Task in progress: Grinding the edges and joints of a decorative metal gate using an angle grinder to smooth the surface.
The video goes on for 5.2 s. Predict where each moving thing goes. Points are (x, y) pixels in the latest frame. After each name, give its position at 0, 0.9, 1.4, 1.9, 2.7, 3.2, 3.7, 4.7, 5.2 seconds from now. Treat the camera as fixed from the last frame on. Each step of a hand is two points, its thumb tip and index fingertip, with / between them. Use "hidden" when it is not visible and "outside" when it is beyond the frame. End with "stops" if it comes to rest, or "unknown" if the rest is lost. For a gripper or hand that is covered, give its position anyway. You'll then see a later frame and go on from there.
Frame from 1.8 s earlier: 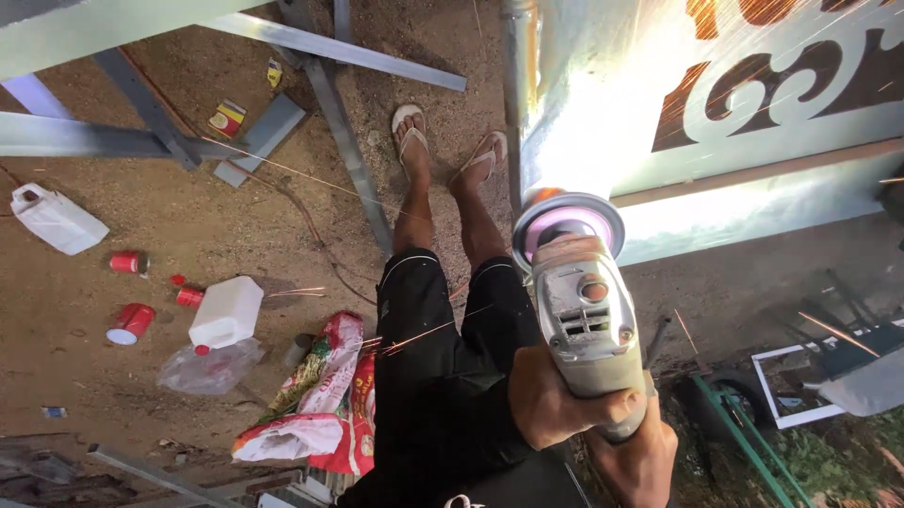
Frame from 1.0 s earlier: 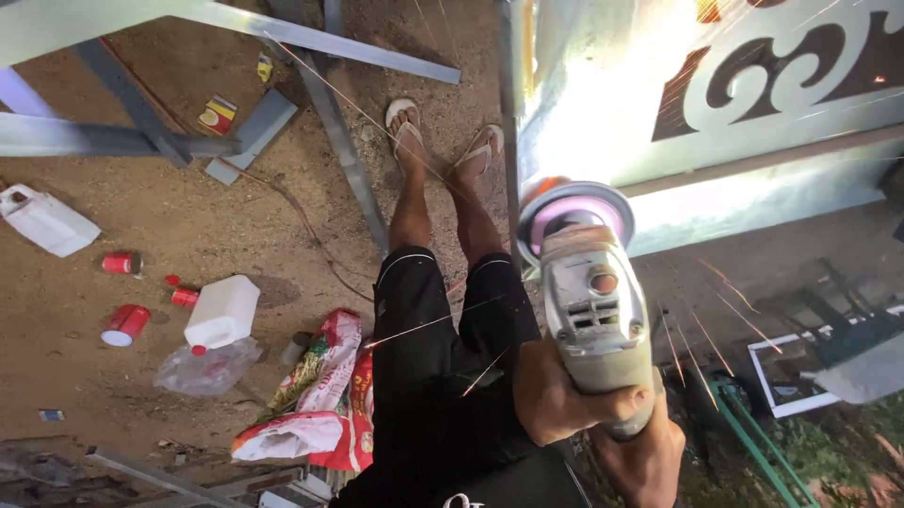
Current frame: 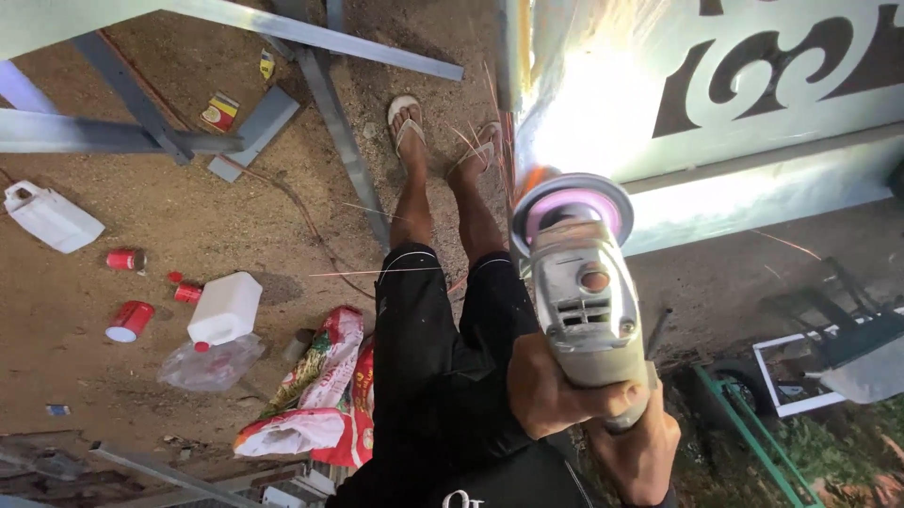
grey angle grinder: (588, 305) (593, 303) (589, 305) (608, 293) (606, 290) (561, 291) (629, 278) (603, 278) (569, 345)
left hand: (632, 389)/(623, 358) (639, 383)/(622, 325) (635, 383)/(620, 336) (638, 380)/(613, 324) (643, 380)/(631, 309) (628, 373)/(608, 355) (672, 371)/(621, 314) (663, 363)/(649, 335) (624, 381)/(561, 301)
right hand: (595, 409)/(652, 362) (581, 404)/(633, 372) (577, 401)/(627, 367) (572, 396)/(621, 359) (575, 398)/(629, 370) (564, 390)/(597, 356) (582, 385)/(627, 350) (576, 389)/(622, 353) (549, 440)/(585, 394)

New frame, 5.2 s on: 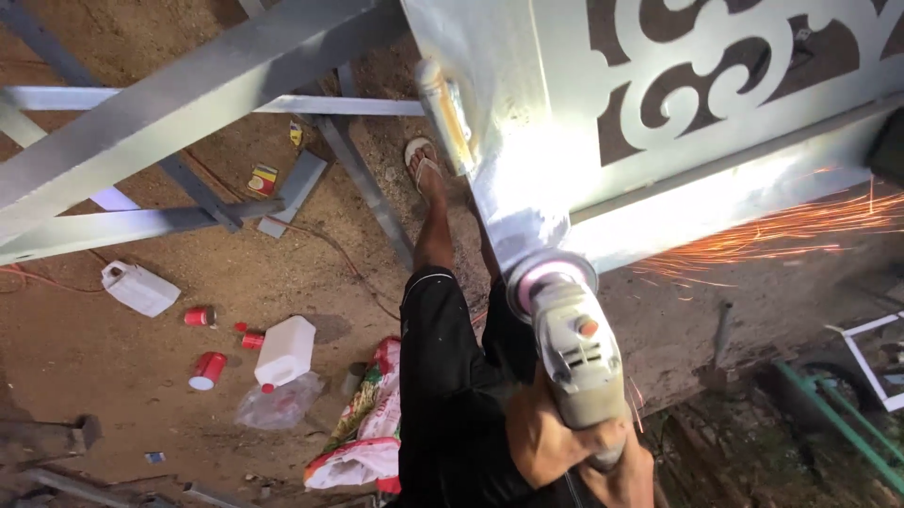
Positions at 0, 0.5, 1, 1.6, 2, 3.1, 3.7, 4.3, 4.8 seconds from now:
grey angle grinder: (578, 358) (561, 358) (562, 373) (556, 347) (539, 346) (617, 303) (597, 319) (596, 336) (611, 308)
left hand: (609, 389)/(555, 320) (611, 418)/(562, 346) (619, 437)/(575, 380) (628, 418)/(559, 356) (612, 419)/(551, 403) (684, 393)/(676, 347) (643, 415)/(655, 381) (658, 429)/(661, 391) (672, 412)/(677, 376)
right hand: (578, 452)/(611, 404) (564, 451)/(594, 402) (571, 450)/(579, 415) (544, 453)/(576, 400) (547, 456)/(577, 396) (628, 384)/(669, 332) (612, 391)/(666, 355) (626, 390)/(666, 345) (634, 361)/(682, 320)

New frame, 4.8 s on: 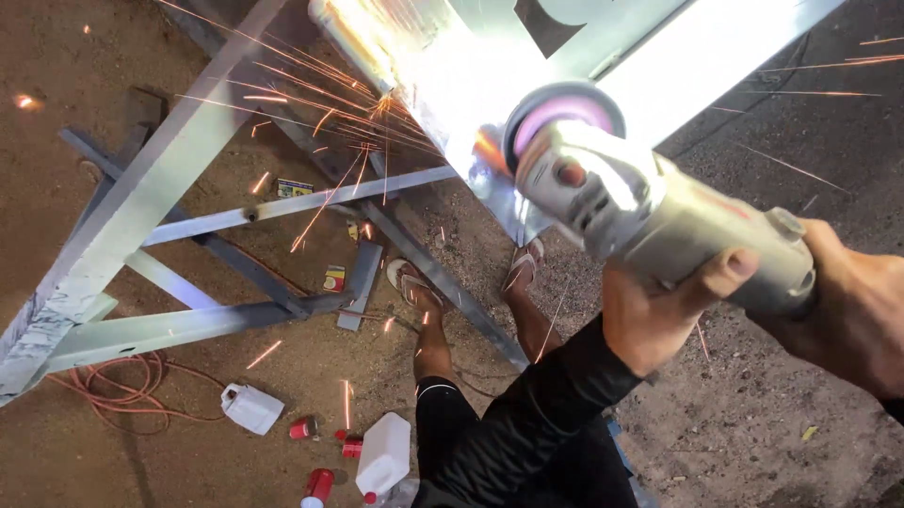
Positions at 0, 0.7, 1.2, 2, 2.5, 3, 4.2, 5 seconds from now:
grey angle grinder: (653, 216) (653, 202) (580, 340) (566, 300) (557, 298) (613, 275) (583, 253) (598, 249)
left hand: (748, 258)/(746, 224) (755, 252)/(744, 221) (658, 436)/(585, 345) (660, 326)/(570, 281) (658, 307)/(574, 282) (705, 281)/(605, 269) (643, 315)/(553, 279) (665, 316)/(566, 282)
right hand: (739, 302)/(781, 224) (738, 303)/(782, 234) (600, 473)/(615, 413) (563, 447)/(613, 385) (547, 455)/(601, 399) (588, 434)/(655, 390) (557, 395)/(601, 360) (563, 392)/(612, 360)

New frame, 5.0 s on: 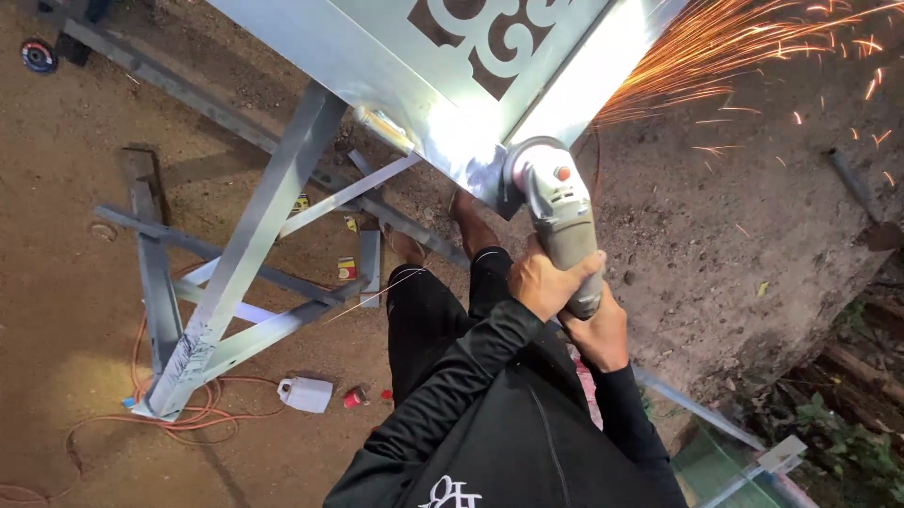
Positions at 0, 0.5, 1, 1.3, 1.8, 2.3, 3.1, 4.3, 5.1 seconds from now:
grey angle grinder: (559, 222) (560, 217) (557, 214) (553, 208) (554, 202) (542, 237) (524, 247) (541, 263) (556, 216)
left hand: (598, 256)/(545, 247) (599, 251)/(551, 237) (598, 249)/(556, 232) (597, 248)/(560, 236) (597, 241)/(564, 230) (580, 266)/(528, 261) (575, 274)/(514, 253) (595, 276)/(531, 265) (595, 238)/(547, 224)
right hand: (558, 310)/(583, 284) (560, 301)/(585, 279) (559, 297)/(586, 282) (562, 296)/(588, 281) (563, 294)/(589, 276) (539, 324)/(562, 298) (531, 340)/(550, 317) (545, 356)/(570, 321) (570, 309)/(597, 293)

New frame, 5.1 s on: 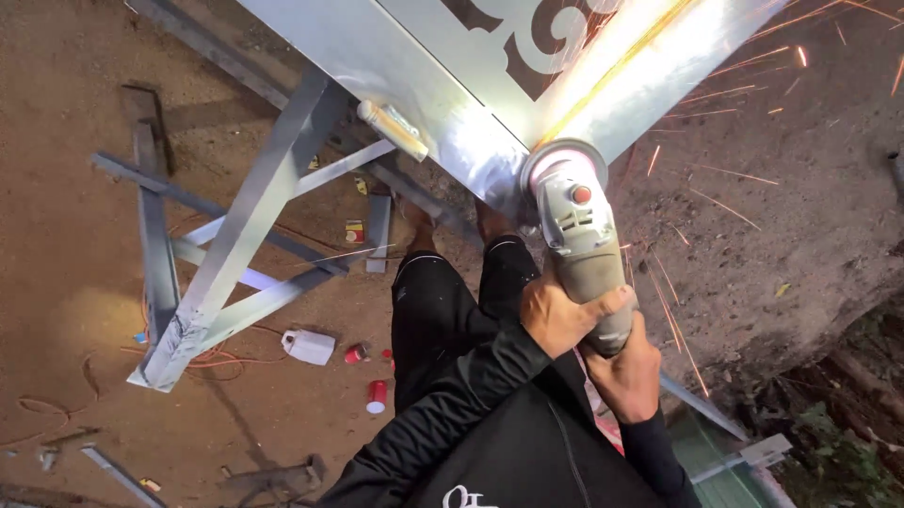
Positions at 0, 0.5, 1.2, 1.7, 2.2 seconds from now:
grey angle grinder: (583, 243) (586, 246) (563, 302) (531, 289) (540, 309)
left hand: (626, 294)/(571, 253) (635, 300)/(580, 268) (607, 346)/(539, 300) (587, 338)/(519, 305) (591, 363)/(526, 315)
right hand: (583, 342)/(615, 325) (581, 343)/(616, 327) (555, 387)/(582, 355) (526, 382)/(552, 356) (526, 401)/(551, 367)

